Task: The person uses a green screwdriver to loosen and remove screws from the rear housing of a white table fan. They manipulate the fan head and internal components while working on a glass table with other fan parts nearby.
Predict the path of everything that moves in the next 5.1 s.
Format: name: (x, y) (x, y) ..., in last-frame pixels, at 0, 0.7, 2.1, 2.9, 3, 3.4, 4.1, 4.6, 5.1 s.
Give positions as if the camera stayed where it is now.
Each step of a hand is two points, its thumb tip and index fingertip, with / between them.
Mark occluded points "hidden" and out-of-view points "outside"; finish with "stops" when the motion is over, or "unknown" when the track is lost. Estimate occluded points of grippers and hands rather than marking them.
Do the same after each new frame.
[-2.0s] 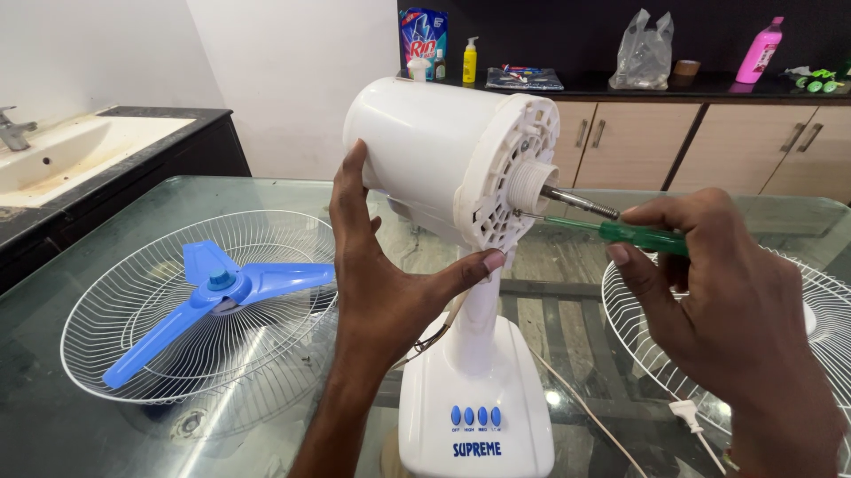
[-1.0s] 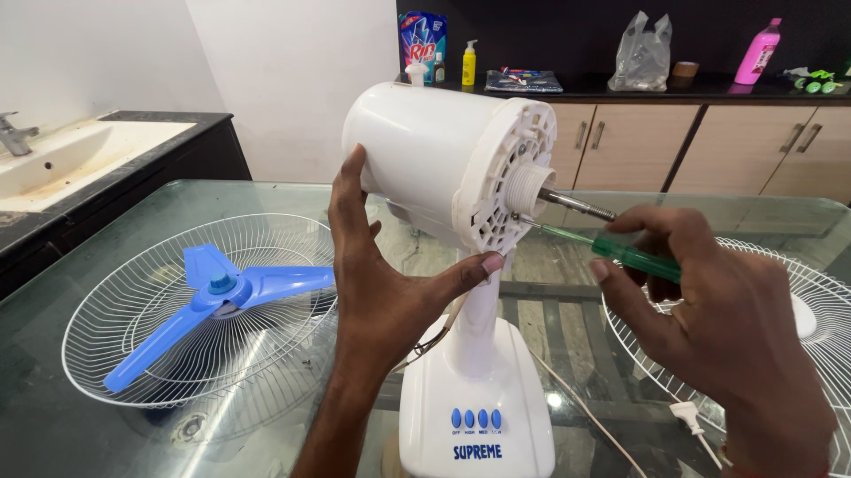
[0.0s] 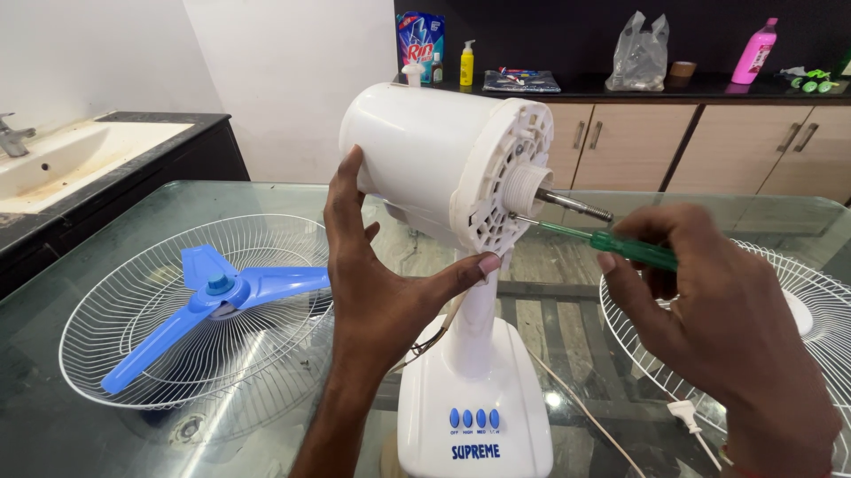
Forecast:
right hand: (603, 262)/(641, 231) (590, 268)/(622, 248) (599, 255)/(619, 232) (594, 256)/(623, 222) (595, 253)/(619, 229) (597, 251)/(618, 230) (595, 255)/(628, 233) (597, 250)/(617, 239) (595, 259)/(622, 232)

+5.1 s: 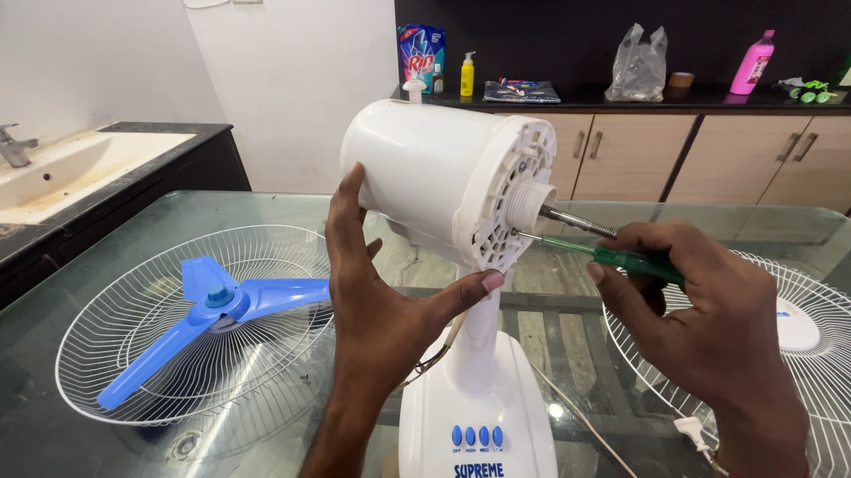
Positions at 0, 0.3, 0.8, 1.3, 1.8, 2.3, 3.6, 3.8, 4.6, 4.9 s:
right hand: (594, 275)/(620, 249) (597, 270)/(619, 252) (587, 275)/(612, 250) (573, 291)/(614, 242) (589, 282)/(612, 256) (580, 280)/(618, 241) (590, 266)/(606, 258) (580, 278)/(610, 245) (584, 285)/(608, 261) (581, 278)/(602, 249)

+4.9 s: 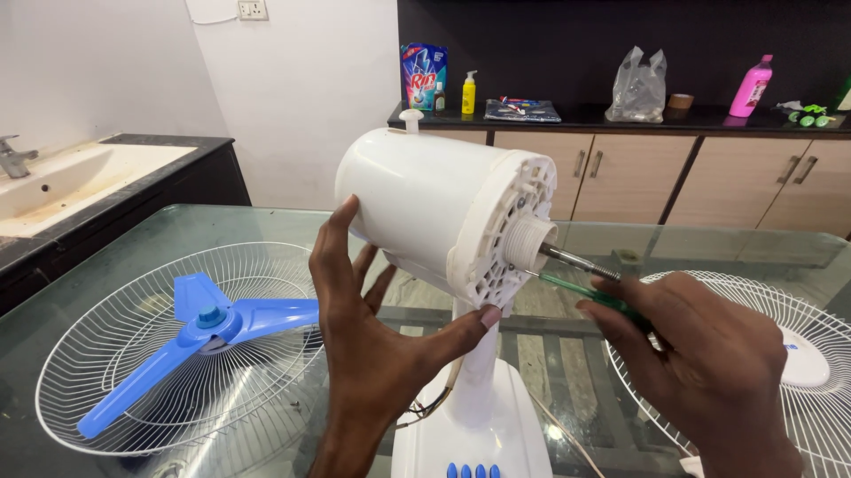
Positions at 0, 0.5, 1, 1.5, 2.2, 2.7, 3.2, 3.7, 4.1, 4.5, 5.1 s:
green screwdriver: (598, 296) (590, 295) (590, 293) (598, 291) (593, 292) (587, 296) (593, 297) (570, 362) (494, 434) (383, 403) (336, 456)
left hand: (493, 319)/(348, 202) (491, 316)/(351, 200) (492, 317)/(350, 201) (490, 318)/(350, 200) (491, 316)/(351, 199) (488, 315)/(352, 199) (490, 318)/(352, 201) (417, 307)/(344, 227) (314, 300)/(308, 295) (300, 374)/(289, 349) (311, 388)/(308, 389)
right hand: (586, 311)/(608, 281) (588, 308)/(603, 286) (582, 307)/(602, 277) (586, 304)/(613, 283) (582, 304)/(605, 275) (581, 305)/(596, 287) (583, 310)/(602, 282) (560, 387)/(566, 362) (471, 440)/(468, 410) (418, 433)/(388, 416) (368, 467)/(330, 461)

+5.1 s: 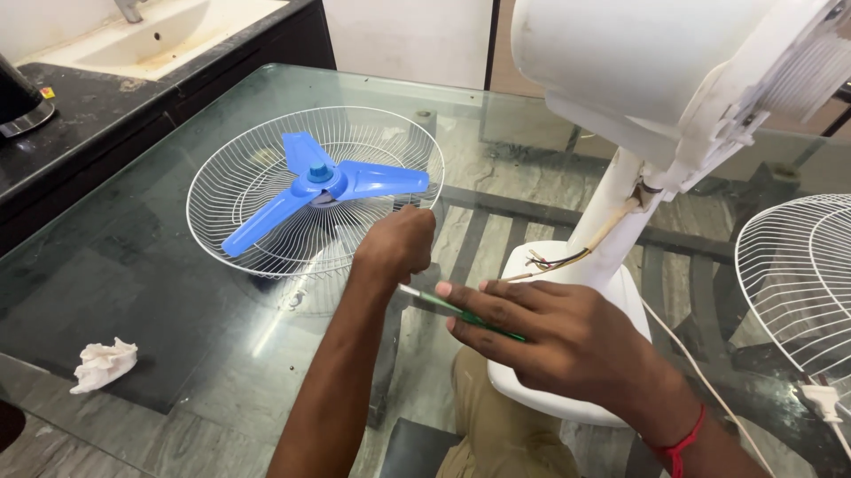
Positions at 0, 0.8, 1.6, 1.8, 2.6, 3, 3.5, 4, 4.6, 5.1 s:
green screwdriver: (465, 315) (491, 291) (493, 286) (494, 286) (582, 286) (651, 284) (657, 288) (689, 282) outside (785, 248)
small metal screw: hidden hidden hidden hidden hidden hidden (602, 295) (633, 292) (790, 253) (774, 186)
left hand: (413, 256)/(410, 256) (414, 244)/(416, 242) (411, 256)/(415, 252) (410, 255)/(416, 252) (520, 308)/(528, 299) (570, 287)/(573, 272) (582, 288)/(576, 268) (576, 276)/(571, 258) (516, 187)/(505, 178) (611, 211)/(599, 179)
right hand: (495, 331)/(461, 318) (519, 315)/(495, 307) (526, 314)/(504, 306) (526, 314)/(504, 306) (603, 323)/(580, 303) (626, 307)/(604, 278) (607, 311)/(606, 287) (642, 312)/(638, 284) (815, 275)/(817, 256) (798, 205)/(789, 178)

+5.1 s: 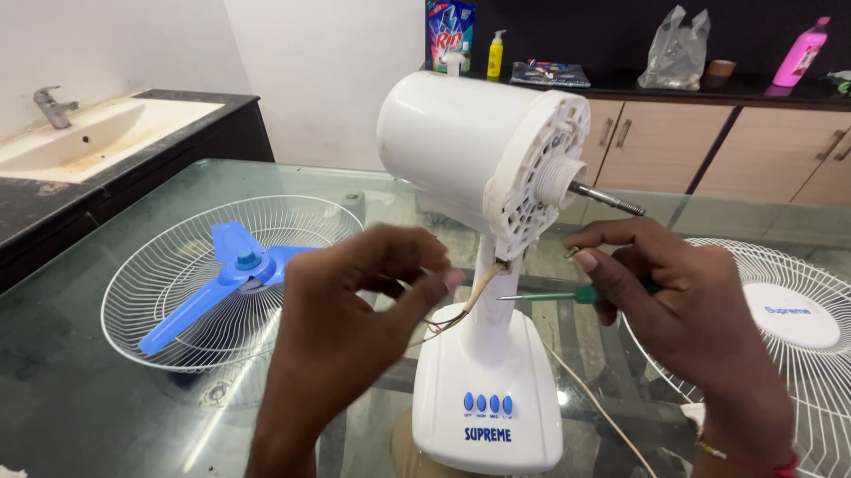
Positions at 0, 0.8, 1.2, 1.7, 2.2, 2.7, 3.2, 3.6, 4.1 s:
green screwdriver: (588, 295) (466, 249) (410, 231) (414, 235) (425, 245) stops
small metal screw: (572, 251) (546, 207) (541, 197) stops
left hand: (449, 282)/(439, 259) (434, 255)/(428, 239) (408, 213)/(401, 196) (417, 222)/(413, 221) (431, 230)/(425, 229) stops
right hand: (585, 263)/(581, 244) (545, 220)/(562, 199) (542, 214)/(559, 195) (538, 216)/(551, 194) (535, 215)/(554, 193) (537, 217)/(552, 195) (540, 217)/(553, 191) (537, 210)/(553, 187) (538, 210)/(556, 193)

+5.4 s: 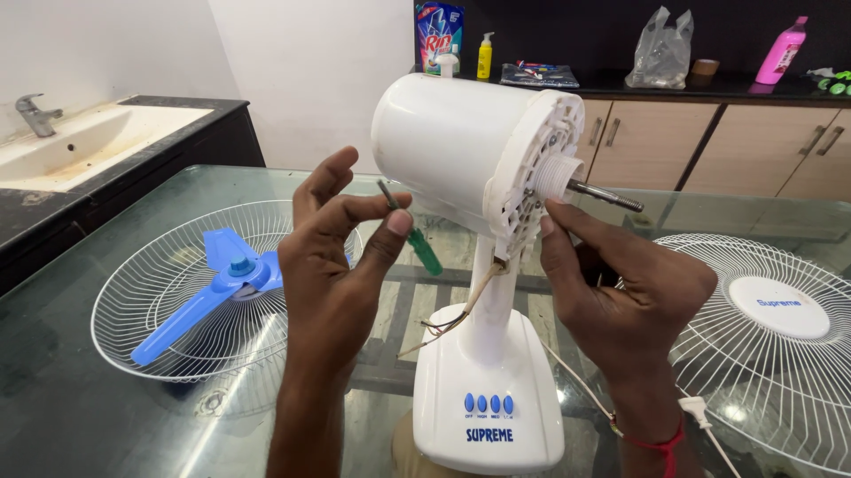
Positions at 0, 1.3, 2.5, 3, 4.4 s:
green screwdriver: (412, 234) (635, 219) (628, 213) stops
left hand: (411, 218)/(406, 209) (492, 250)/(471, 206) (513, 259)/(499, 183) stops
right hand: (549, 219)/(558, 201) (679, 240)/(710, 225) (658, 220)/(686, 213) stops

